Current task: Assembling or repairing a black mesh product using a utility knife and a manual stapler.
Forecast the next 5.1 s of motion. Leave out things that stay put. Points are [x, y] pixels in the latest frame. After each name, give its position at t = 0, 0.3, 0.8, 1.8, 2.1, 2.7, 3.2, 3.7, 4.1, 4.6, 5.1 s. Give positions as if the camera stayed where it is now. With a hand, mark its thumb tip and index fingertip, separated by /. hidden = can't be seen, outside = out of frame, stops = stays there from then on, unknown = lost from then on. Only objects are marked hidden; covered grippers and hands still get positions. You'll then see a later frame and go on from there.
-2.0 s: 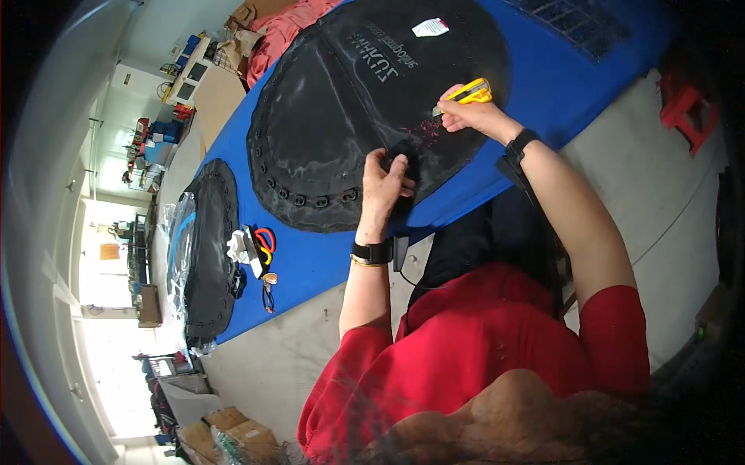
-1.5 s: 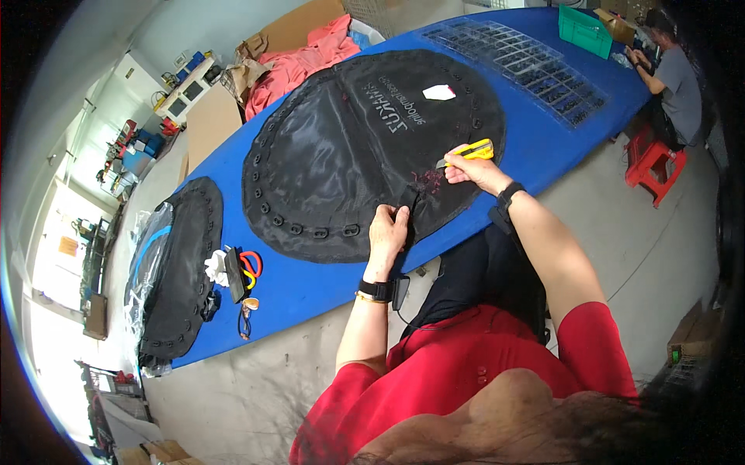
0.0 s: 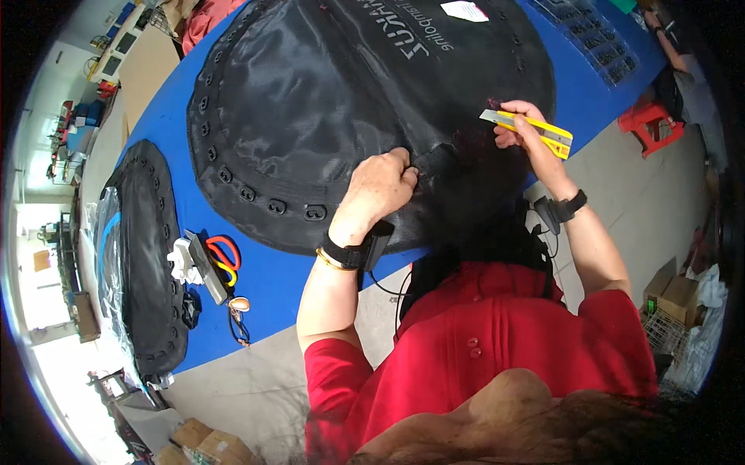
yellow utility knife: [530, 130] [531, 141] [531, 176] [498, 170] [500, 170] [512, 184] [513, 172] [499, 164] [505, 170] stops
round black mesh trampoline mat with logo: [367, 107] [381, 105] [393, 105] [395, 114] stops
left hand: [415, 172]/[403, 171] [407, 187]/[393, 168] [433, 177]/[414, 161] [433, 172]/[420, 174] [433, 171]/[418, 174] [430, 169]/[416, 171] [434, 167]/[421, 171] [433, 171]/[423, 176] [433, 171]/[422, 177] stops
right hand: [517, 117]/[504, 111] [515, 130]/[507, 121] [508, 174]/[501, 157] [473, 169]/[472, 150] [476, 168]/[473, 151] [487, 181]/[483, 168] [496, 173]/[493, 157] [482, 168]/[481, 146] [489, 170]/[485, 154] [496, 170]/[492, 161] [492, 167]/[489, 154]

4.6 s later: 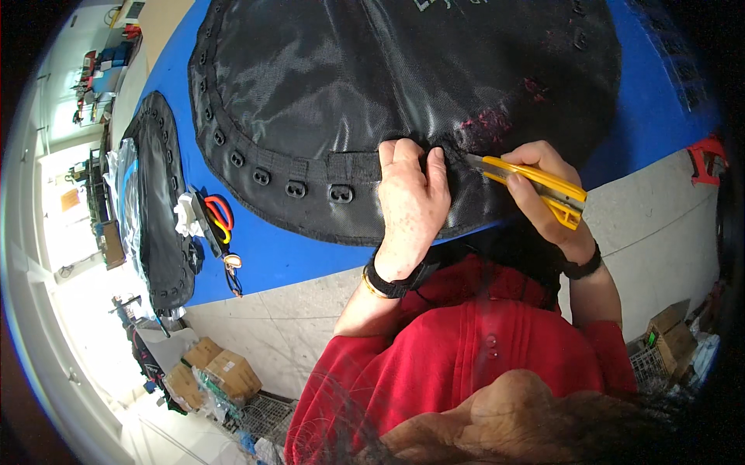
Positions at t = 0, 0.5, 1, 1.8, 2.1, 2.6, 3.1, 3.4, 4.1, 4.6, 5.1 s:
yellow utility knife: [533, 184] [528, 178] [529, 176] [533, 186] [544, 179] [538, 179] [538, 180] [536, 181] [521, 193] [521, 199] [523, 192]
left hand: [437, 151]/[421, 156] [440, 153]/[418, 154] [439, 153]/[419, 154] [435, 153]/[415, 152] [448, 171]/[438, 149] [452, 164]/[442, 156] [453, 164]/[450, 152] [444, 159]/[436, 152] stops
right hand: [514, 175]/[511, 161] [509, 170]/[510, 152] [511, 168]/[508, 150] [516, 179]/[513, 166] [525, 167]/[520, 157] [519, 168]/[518, 152] [519, 168]/[518, 153] [516, 173]/[515, 156] [501, 181]/[507, 163] [502, 189]/[506, 174] [501, 179]/[508, 160]

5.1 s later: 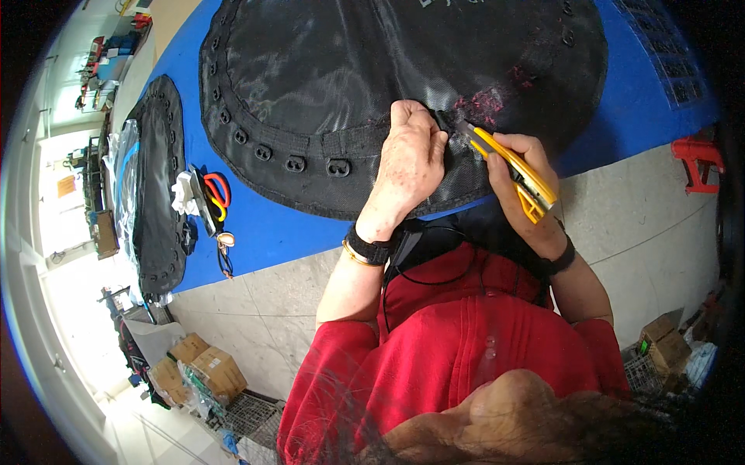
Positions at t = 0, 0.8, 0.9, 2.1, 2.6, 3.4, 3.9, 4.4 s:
yellow utility knife: [513, 169] [513, 177] [513, 176] [529, 151] [529, 150] [521, 161] [520, 159] [518, 154]
right hand: [493, 157]/[499, 139] [494, 169]/[499, 154] [494, 168]/[498, 154] [503, 157]/[507, 133] [500, 149]/[505, 133] [495, 169]/[497, 140] stops

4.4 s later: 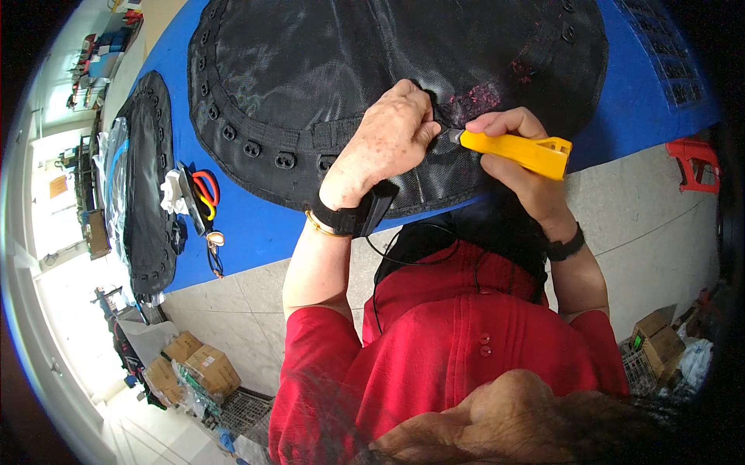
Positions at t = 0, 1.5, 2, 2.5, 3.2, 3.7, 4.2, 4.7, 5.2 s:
yellow utility knife: [516, 150] [536, 144] [514, 148] [515, 142] [518, 147] [515, 141] [528, 138] [516, 140] [515, 149]
right hand: [486, 159]/[490, 133] [508, 134]/[512, 126] [483, 143]/[487, 132] [484, 135]/[488, 127] [487, 137]/[491, 127] [485, 135]/[489, 126] [501, 127]/[503, 118] [485, 132]/[488, 125] [485, 138]/[488, 128]

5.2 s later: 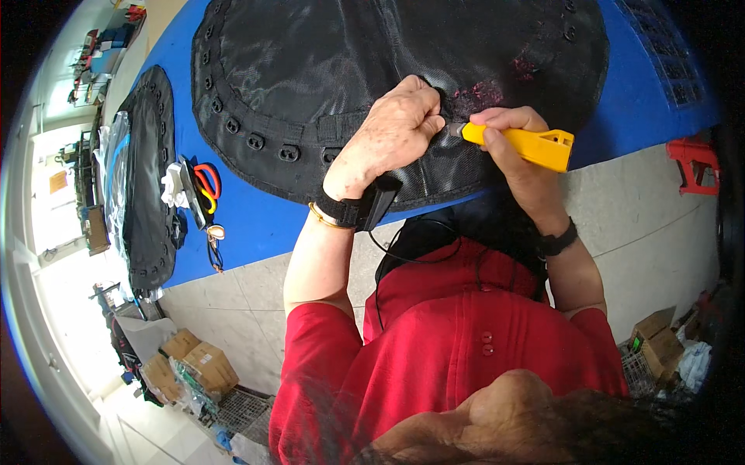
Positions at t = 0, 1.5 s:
yellow utility knife: [518, 144] [521, 169]
right hand: [489, 133]/[492, 123] [489, 168]/[507, 145]

